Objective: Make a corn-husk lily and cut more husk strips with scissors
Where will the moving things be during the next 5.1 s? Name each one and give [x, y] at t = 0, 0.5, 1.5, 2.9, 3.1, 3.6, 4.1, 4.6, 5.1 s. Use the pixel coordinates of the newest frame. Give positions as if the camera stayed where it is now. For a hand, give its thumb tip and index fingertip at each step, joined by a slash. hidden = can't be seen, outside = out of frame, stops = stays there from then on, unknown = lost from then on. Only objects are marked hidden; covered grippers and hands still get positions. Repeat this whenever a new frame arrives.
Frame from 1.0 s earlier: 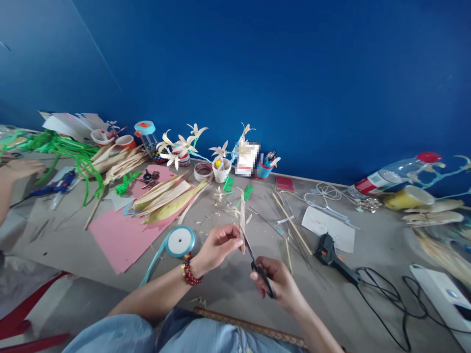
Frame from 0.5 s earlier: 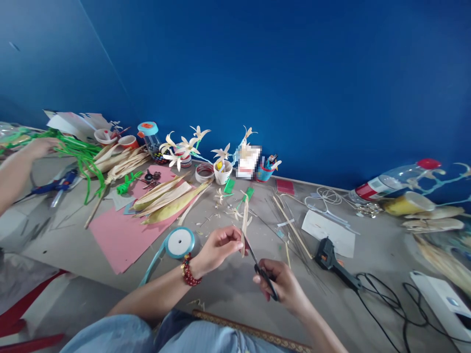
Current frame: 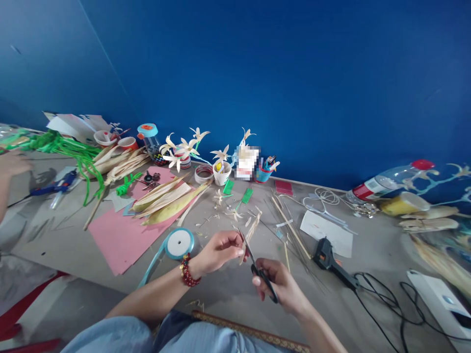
black-handled scissors: [255, 268] [257, 266] [257, 265] [257, 269] [257, 271] [257, 273] [257, 273] [258, 272] [269, 264]
long corn-husk strip: [251, 230] [253, 232] [261, 237] [263, 261] [263, 264] [260, 269] [260, 269] [261, 270] [238, 275]
left hand: [245, 250]/[238, 255] [244, 247]/[240, 252] [246, 241]/[243, 247] [239, 234]/[235, 242] [239, 233]/[236, 240] [237, 232]/[235, 238] [238, 232]/[235, 238] [240, 232]/[235, 237] [241, 236]/[238, 240]
right hand: [251, 279]/[259, 281] [252, 275]/[262, 280] [251, 273]/[258, 277] [251, 278]/[259, 281] [250, 280]/[262, 283] [248, 284]/[263, 286] [248, 283]/[264, 286] [246, 283]/[263, 286] [270, 272]/[256, 282]

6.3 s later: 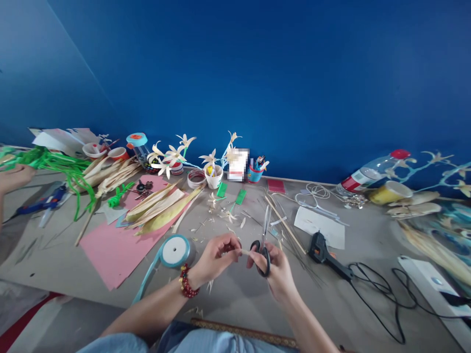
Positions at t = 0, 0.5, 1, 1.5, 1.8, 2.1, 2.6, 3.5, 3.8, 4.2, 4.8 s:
black-handled scissors: [263, 245] [268, 225] [263, 250] [263, 266] [260, 269] [257, 267] [256, 276] stops
small corn-husk petal: [245, 252] [252, 234] [234, 231] [241, 242] [241, 242] [241, 243] [241, 242] [246, 251] stops
wooden chopstick: [286, 227] [286, 227] [286, 227] [286, 227] [286, 227] [286, 227] [280, 214] [263, 236] [268, 240] [267, 237] [253, 238]
left hand: [244, 250]/[239, 256] [236, 242]/[237, 247] [229, 233]/[229, 240] [236, 243]/[236, 249] [236, 243]/[236, 249] [236, 243]/[237, 249] [236, 241]/[235, 248] [238, 248]/[244, 250] [240, 250]/[243, 257] [240, 246]/[243, 261] [244, 252]/[243, 260]
right hand: [249, 250]/[252, 257] [259, 230]/[261, 236] [253, 254]/[259, 255] [272, 278]/[269, 265] [275, 277]/[272, 262] [270, 277]/[269, 274] [288, 221]/[287, 225] [247, 258]/[251, 252] [251, 248]/[253, 253] [252, 247]/[252, 253] [256, 251]/[252, 263]

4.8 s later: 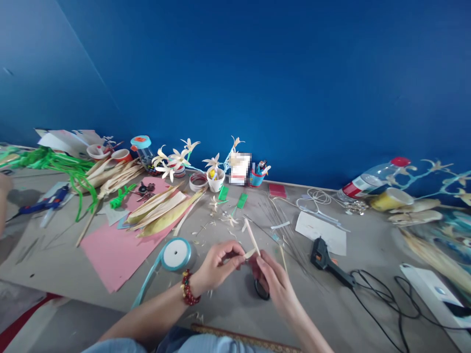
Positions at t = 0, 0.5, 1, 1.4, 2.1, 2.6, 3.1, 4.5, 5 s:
small corn-husk petal: [249, 254] [253, 257] [245, 266] [248, 258] [246, 257] [248, 256] [247, 268] [247, 262] [249, 256]
wooden chopstick: [255, 242] [245, 251] [262, 252] [267, 250] [244, 253] [243, 257] [248, 263] [247, 264] [256, 253]
left hand: [246, 257]/[245, 264] [245, 260]/[247, 264] [245, 260]/[242, 266] [248, 260]/[242, 264] [241, 259]/[243, 263] [243, 263]/[240, 273] [244, 265]/[241, 274] [244, 268]/[244, 272] [241, 257]/[240, 261]
right hand: [258, 256]/[253, 267] [250, 258]/[254, 281] [248, 264]/[247, 266] [253, 251]/[254, 259] [244, 260]/[247, 278] [245, 259]/[255, 290] [253, 270]/[270, 306] [247, 261]/[259, 292] [260, 255]/[265, 279]

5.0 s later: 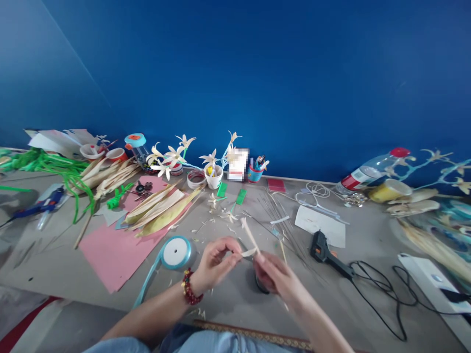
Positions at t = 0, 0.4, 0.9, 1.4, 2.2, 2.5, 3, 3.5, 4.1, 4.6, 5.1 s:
long corn-husk strip: [211, 291] [211, 291] [211, 291] [211, 291] [211, 291] [211, 291] [211, 291] [211, 291] [217, 278] [228, 269] [251, 287]
small corn-husk petal: [249, 253] [248, 249] [244, 245] [248, 251] [247, 251] [247, 255] [244, 220] stops
wooden chopstick: [257, 249] [242, 251] [336, 295] [243, 247] [288, 245] [265, 242] [250, 215] [268, 231] [280, 238] [281, 230] [273, 258]
left hand: [241, 253]/[240, 258] [241, 255]/[239, 260] [239, 250]/[236, 255] [241, 254]/[240, 258] [240, 253]/[237, 257] [242, 256]/[240, 260] [229, 235]/[232, 236] [228, 231]/[229, 232] [222, 266]/[215, 263] [211, 265]/[215, 268] [242, 260]/[237, 262]
right hand: [261, 251]/[266, 274] [243, 254]/[254, 278] [309, 287]/[303, 318] [241, 258]/[246, 274] [288, 248]/[285, 261] [254, 249]/[255, 252] [253, 221]/[251, 225] [268, 239]/[264, 237] [282, 249]/[280, 243] [292, 244]/[282, 228] [257, 280]/[249, 277]

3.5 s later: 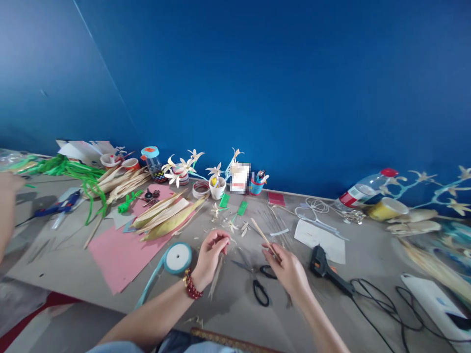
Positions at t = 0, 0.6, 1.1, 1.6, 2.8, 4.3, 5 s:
black-handled scissors: [255, 277] [255, 277] [255, 277] [255, 277] [257, 284] [243, 294] [239, 287]
long corn-husk strip: [215, 281] [216, 281] [226, 276] [246, 278] [229, 251] [221, 250] [220, 249]
wooden chopstick: [266, 242] [277, 249] [279, 242] [269, 266] stops
left hand: [228, 239]/[228, 240] [221, 275]/[214, 272] [210, 274]/[214, 278] [240, 265]/[235, 268] [231, 251]/[227, 255] stops
right hand: [266, 250]/[262, 249] [279, 260]/[277, 255] [289, 256]/[280, 240] [253, 284]/[246, 283] [264, 288]/[258, 274] [246, 307]/[238, 306] [240, 295]/[234, 297]

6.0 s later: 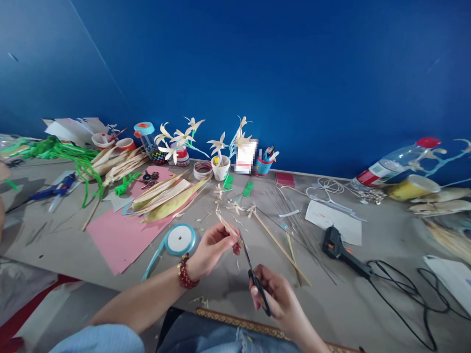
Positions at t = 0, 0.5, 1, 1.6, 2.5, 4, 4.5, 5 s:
black-handled scissors: [252, 275] [269, 258] [274, 257] [257, 273] [248, 276] [267, 258] [274, 251] [252, 271]
long corn-husk strip: [228, 228] [233, 235] [235, 275] [242, 270] [238, 271] [252, 268] [245, 234] [239, 231]
left hand: [237, 237]/[236, 239] [242, 242]/[239, 245] [245, 249]/[245, 257] [250, 256]/[240, 257] [246, 253]/[237, 255] [252, 265]/[250, 259] [253, 254]/[248, 252] [244, 246]/[239, 250]
right hand: [248, 284]/[255, 291] [252, 267]/[254, 261] [257, 278]/[262, 264] [253, 275]/[250, 277] [244, 282]/[245, 289] [251, 271]/[259, 262] [252, 257]/[260, 250] [249, 279]/[251, 284]

